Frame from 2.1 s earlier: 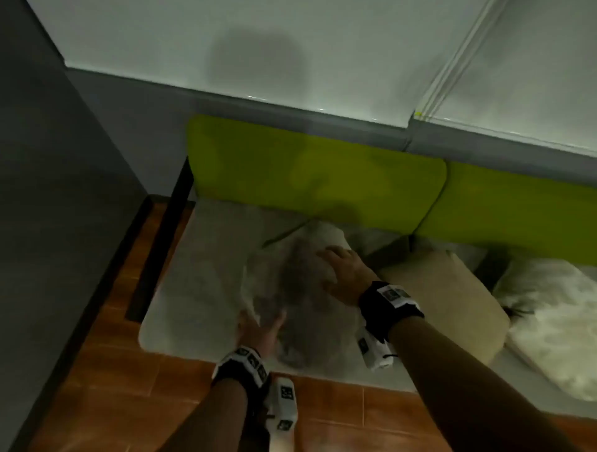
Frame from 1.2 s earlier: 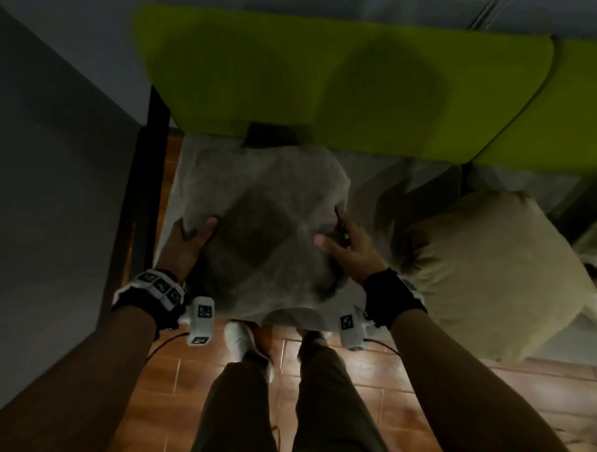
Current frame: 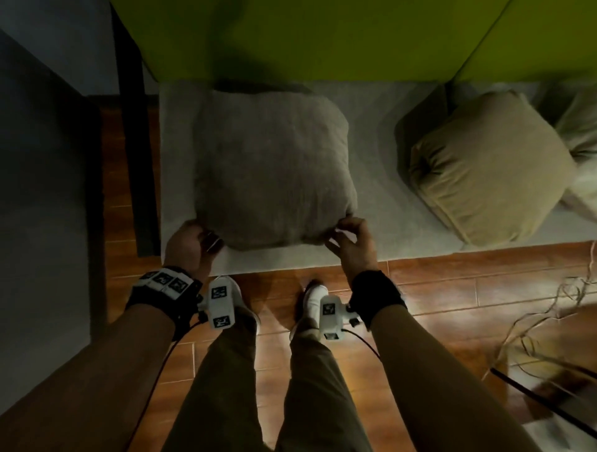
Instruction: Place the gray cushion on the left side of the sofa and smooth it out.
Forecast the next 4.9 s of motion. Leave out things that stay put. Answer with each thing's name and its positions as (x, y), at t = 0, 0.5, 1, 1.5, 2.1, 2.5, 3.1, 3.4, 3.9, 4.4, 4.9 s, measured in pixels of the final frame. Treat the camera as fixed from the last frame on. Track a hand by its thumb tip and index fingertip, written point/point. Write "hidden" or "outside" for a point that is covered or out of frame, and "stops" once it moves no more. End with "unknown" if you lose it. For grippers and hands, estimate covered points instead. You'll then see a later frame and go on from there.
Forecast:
gray cushion: (273, 171) (283, 159) (287, 166) (283, 169) (283, 177) (285, 178) (285, 187) (281, 194) (280, 194) (281, 197) (285, 194)
left hand: (211, 228)/(216, 225) (209, 204)/(216, 197) (210, 206)/(216, 200) (209, 215)/(199, 204) (207, 245)/(206, 238) (208, 247)/(210, 245) (216, 272)/(198, 270) (202, 275)/(190, 278) (210, 272)/(208, 270) (220, 259)/(211, 261) (265, 233)/(226, 194)
right hand: (336, 236)/(337, 225) (358, 203)/(356, 195) (371, 203)/(391, 194) (373, 217)/(378, 208) (384, 221)/(376, 217) (380, 208)/(386, 205) (388, 231)/(388, 239) (379, 259)/(376, 239) (356, 231)/(359, 229) (358, 231)/(364, 210) (310, 237)/(314, 198)

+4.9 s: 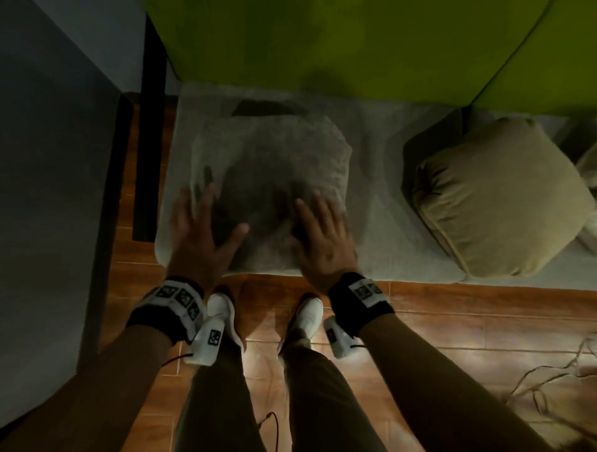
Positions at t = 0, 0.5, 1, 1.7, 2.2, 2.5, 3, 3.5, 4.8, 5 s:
gray cushion: (269, 191) (274, 197) (273, 191) (263, 201) (269, 192) (257, 197) (252, 200) (246, 198) (274, 201) (280, 198)
left hand: (244, 227)/(210, 184) (270, 246)/(247, 197) (266, 232)/(244, 188) (245, 234)/(216, 192) (258, 230)/(250, 206) (183, 256)/(180, 253) (172, 276)/(177, 280) (207, 237)/(196, 206) (267, 231)/(255, 198) (255, 194)/(242, 171)
right hand: (290, 238)/(299, 199) (292, 250)/(318, 223) (271, 243)/(289, 212) (338, 243)/(358, 214) (268, 245)/(274, 207) (222, 244)/(227, 207) (195, 273)/(182, 243) (230, 231)/(233, 195) (352, 205)/(359, 200) (352, 172)/(356, 149)

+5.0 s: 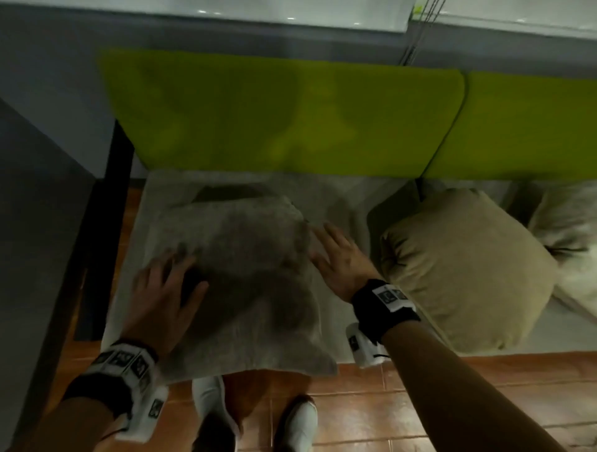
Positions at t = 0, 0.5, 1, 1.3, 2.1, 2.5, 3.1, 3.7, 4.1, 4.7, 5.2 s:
gray cushion: (238, 284) (228, 284) (224, 286) (230, 259) (230, 248) (233, 254) (235, 251) (230, 254) (229, 257) stops
left hand: (206, 285)/(196, 259) (207, 246)/(198, 222) (151, 250)/(166, 276) (160, 244)/(164, 255) (139, 344)/(135, 342) (130, 328)/(112, 325) (197, 276)/(185, 252) (167, 221)/(167, 250) (164, 180)/(172, 181) (171, 192)/(175, 200) (158, 186)/(143, 180)
right hand: (312, 252)/(315, 228) (268, 253)/(285, 231) (305, 303)/(311, 299) (302, 294)/(305, 282) (326, 322)/(327, 316) (333, 328)/(335, 318) (303, 266)/(312, 265) (276, 220)/(290, 205) (310, 187)/(307, 189) (294, 190)/(294, 194) (295, 195)/(301, 189)

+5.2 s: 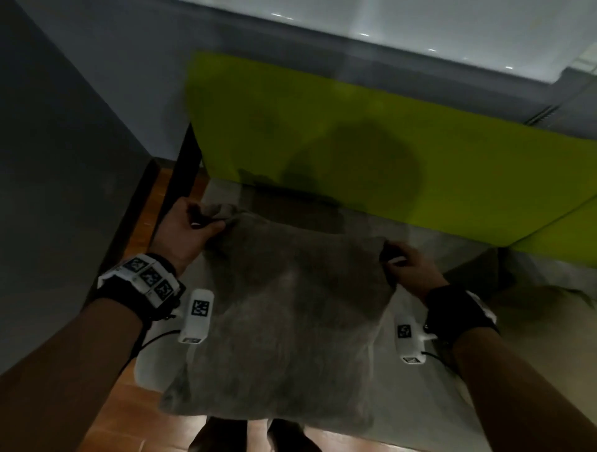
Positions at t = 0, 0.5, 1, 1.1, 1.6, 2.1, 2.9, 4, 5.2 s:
gray cushion: (287, 322) (285, 316) (287, 317) (287, 317) (296, 316) (286, 310) (285, 313) (283, 309) (282, 307)
left hand: (224, 223)/(210, 212) (214, 201)/(215, 207) (226, 212)/(214, 212) (229, 224)/(224, 220) (219, 198)/(221, 206) (229, 213)/(227, 220) (255, 263)/(254, 234) (267, 261)/(269, 235) (217, 211)/(202, 212)
right hand: (370, 261)/(377, 252) (397, 242)/(401, 238) (375, 263)/(375, 256) (378, 266)/(381, 270) (418, 225)/(414, 227) (387, 244)/(383, 252) (341, 285)/(342, 250) (328, 277)/(338, 247) (401, 229)/(406, 229)

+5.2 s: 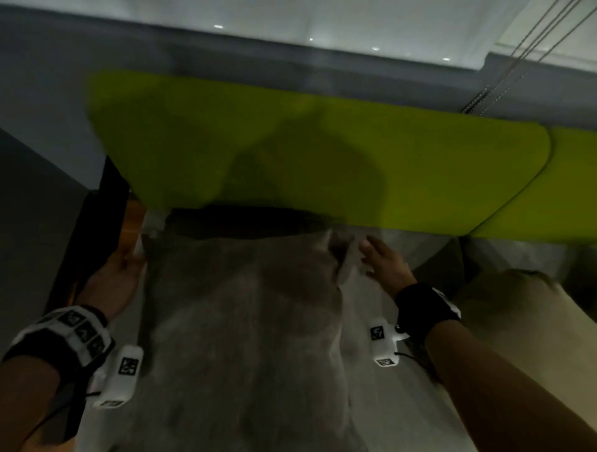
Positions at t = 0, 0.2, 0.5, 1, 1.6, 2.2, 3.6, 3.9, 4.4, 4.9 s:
gray cushion: (243, 345) (245, 339) (254, 336) (251, 327) (250, 342) (258, 344) (254, 344) (247, 292) (216, 192) (216, 196)
left hand: (148, 250)/(136, 252) (162, 237)/(163, 236) (157, 223)/(159, 218) (213, 240)/(212, 241) (160, 232)/(159, 224) (123, 275)/(133, 276) (158, 327)/(172, 320) (143, 342)/(147, 286) (71, 247)/(66, 167) (84, 208)/(74, 163)
right hand: (356, 239)/(365, 236) (341, 245)/(342, 239) (358, 241)/(357, 234) (313, 247)/(313, 244) (361, 243)/(357, 245) (357, 277)/(351, 277) (314, 343)/(334, 317) (293, 323)/(325, 280) (244, 257)/(291, 180) (238, 248)/(285, 191)

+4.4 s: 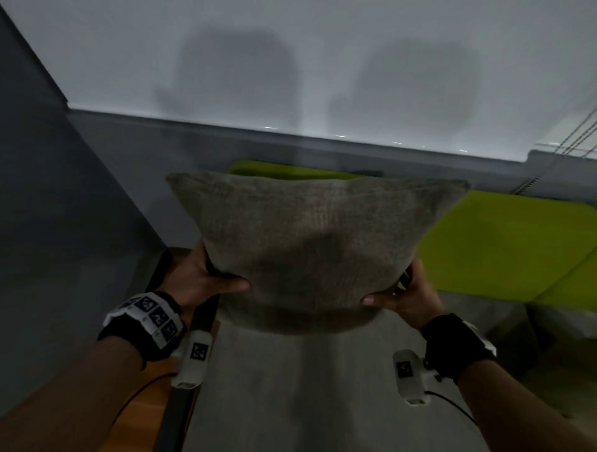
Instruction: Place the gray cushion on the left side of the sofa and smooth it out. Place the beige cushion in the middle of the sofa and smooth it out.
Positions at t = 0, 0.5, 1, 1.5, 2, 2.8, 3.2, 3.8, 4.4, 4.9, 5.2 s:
gray cushion: (312, 250) (305, 254) (304, 268) stops
beige cushion: (564, 377) (564, 377) (564, 377) (564, 377) outside outside outside outside outside outside outside
left hand: (252, 285)/(231, 227) (253, 257)/(231, 224) (251, 356)/(243, 356) (569, 436)/(534, 384) outside/(575, 389) (587, 443)/(516, 413) outside outside outside outside outside
right hand: (366, 303)/(391, 242) (350, 296)/(380, 251) (399, 340)/(416, 307) outside outside outside outside outside outside outside outside

